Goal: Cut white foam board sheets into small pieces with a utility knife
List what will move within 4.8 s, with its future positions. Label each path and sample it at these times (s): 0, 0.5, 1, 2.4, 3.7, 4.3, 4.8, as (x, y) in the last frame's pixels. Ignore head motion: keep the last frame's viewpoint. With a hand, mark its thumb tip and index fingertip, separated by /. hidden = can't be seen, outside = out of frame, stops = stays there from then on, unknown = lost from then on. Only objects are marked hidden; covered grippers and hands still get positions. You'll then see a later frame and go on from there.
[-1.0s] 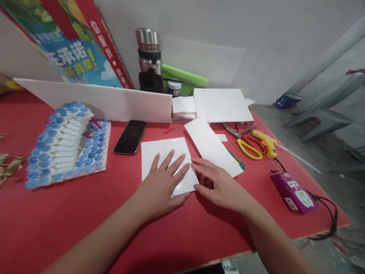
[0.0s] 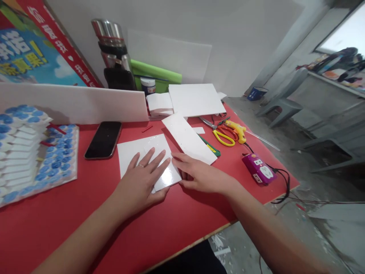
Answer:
narrow white foam board strip: (161, 161) (161, 161) (161, 161) (161, 157) (161, 150) (152, 142) (151, 149)
left hand: (167, 185)/(171, 161) (169, 185)/(173, 160) (170, 182)/(172, 159) (140, 147)/(148, 136) (149, 157)/(149, 148) (142, 152)/(139, 147) (148, 159)/(140, 153)
right hand: (182, 182)/(166, 167) (182, 181)/(166, 166) (183, 179)/(169, 168) (173, 180)/(170, 164) (148, 180)/(156, 186) (149, 185)/(155, 195) (196, 186)/(194, 164)

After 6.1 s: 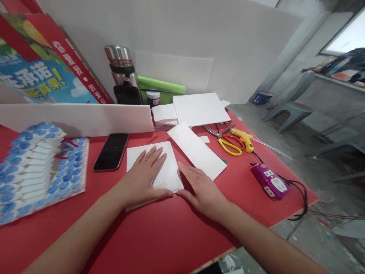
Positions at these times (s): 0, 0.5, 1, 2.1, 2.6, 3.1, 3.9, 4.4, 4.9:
left hand: (171, 193)/(168, 155) (174, 193)/(171, 155) (175, 191)/(173, 154) (173, 191)/(171, 155) (174, 191)/(171, 155) (174, 191)/(172, 155) (171, 179)/(170, 156) (175, 179)/(169, 157) (170, 167)/(168, 156)
right hand: (176, 191)/(175, 165) (183, 188)/(177, 163) (182, 188)/(177, 161) (180, 189)/(174, 174) (180, 189)/(173, 174) (181, 189)/(173, 174) (180, 189)/(171, 175) (236, 131)/(230, 131) (231, 129)/(224, 132)

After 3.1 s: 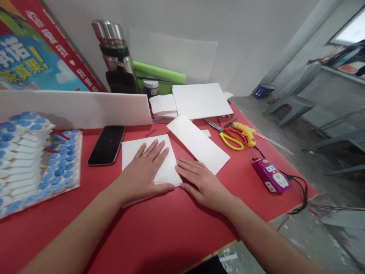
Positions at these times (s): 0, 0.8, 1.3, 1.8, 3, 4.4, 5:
green utility knife: hidden hidden hidden hidden (198, 143) (167, 142) (169, 146)
left hand: (173, 186)/(171, 150) (171, 175)/(169, 150) (174, 174)/(168, 151) (169, 162)/(167, 150) (167, 161)/(169, 152) (165, 158)/(170, 148) (164, 157)/(169, 148)
right hand: (181, 185)/(172, 169) (180, 185)/(170, 170) (240, 125)/(233, 125) (234, 122)/(226, 126) (201, 150)/(202, 140) (172, 150)/(171, 135) (174, 151)/(170, 139)

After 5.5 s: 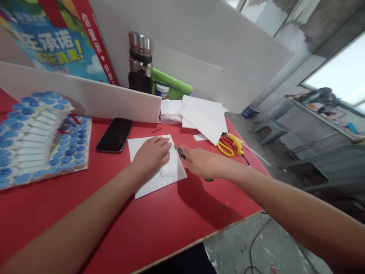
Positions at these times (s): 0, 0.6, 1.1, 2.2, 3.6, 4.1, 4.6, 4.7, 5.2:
narrow white foam board strip: (167, 160) (167, 160) (167, 160) (167, 160) (167, 157) (204, 154) (212, 155) stops
green utility knife: (182, 155) (193, 175) (193, 177) (201, 147) (194, 138) (194, 138) (194, 138) (194, 138) hidden
left hand: (168, 152)/(172, 147) (169, 152)/(172, 147) (177, 162)/(172, 145) (175, 160)/(172, 145) (142, 134)/(148, 128) (136, 134)/(137, 134) (138, 139)/(132, 139) (140, 140)/(135, 139) (141, 138)/(141, 138)
right hand: (188, 160)/(184, 153) (203, 190)/(193, 165) (203, 192)/(194, 168) (209, 160)/(203, 145) (175, 153)/(180, 147) (200, 145)/(201, 138) (186, 160)/(186, 154) (186, 159)/(186, 155) (175, 151)/(181, 160)

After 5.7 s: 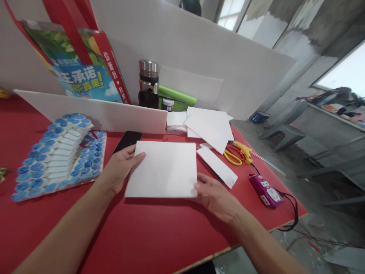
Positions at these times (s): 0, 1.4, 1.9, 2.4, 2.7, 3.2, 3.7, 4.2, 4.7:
large rectangular white foam board: (164, 169) (169, 165) (169, 165) (173, 165) (170, 164) (175, 160) (170, 163) (170, 154) (174, 165)
left hand: (152, 155)/(150, 147) (137, 143)/(146, 140) (134, 143)/(151, 141) (173, 183)/(161, 148) (174, 198)/(169, 158) (136, 145)/(144, 143) (135, 146)/(153, 148) (148, 153)/(151, 145) (155, 159)/(158, 152)
right hand: (192, 183)/(188, 178) (180, 191)/(183, 161) (179, 190)/(183, 160) (184, 196)/(191, 158) (185, 188)/(188, 159) (190, 178)/(194, 154) (203, 176)/(188, 183) (191, 154)/(186, 152) (192, 156)/(188, 148)

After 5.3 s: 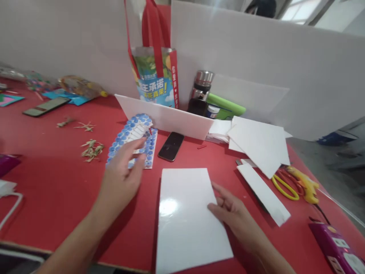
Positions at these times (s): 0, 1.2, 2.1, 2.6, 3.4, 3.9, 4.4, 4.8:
large rectangular white foam board: (189, 215) (107, 217) (110, 209) (112, 207) (115, 205) stops
left hand: (149, 157)/(147, 143) (104, 181)/(98, 173) (100, 178)/(97, 169) (102, 174)/(100, 166) (91, 178)/(92, 163) (65, 187)/(69, 179) (121, 193)/(133, 183) (136, 185)/(149, 173)
right hand: (209, 201)/(205, 181) (100, 266)/(140, 195) (108, 242)/(142, 189) (108, 243)/(142, 189) unknown

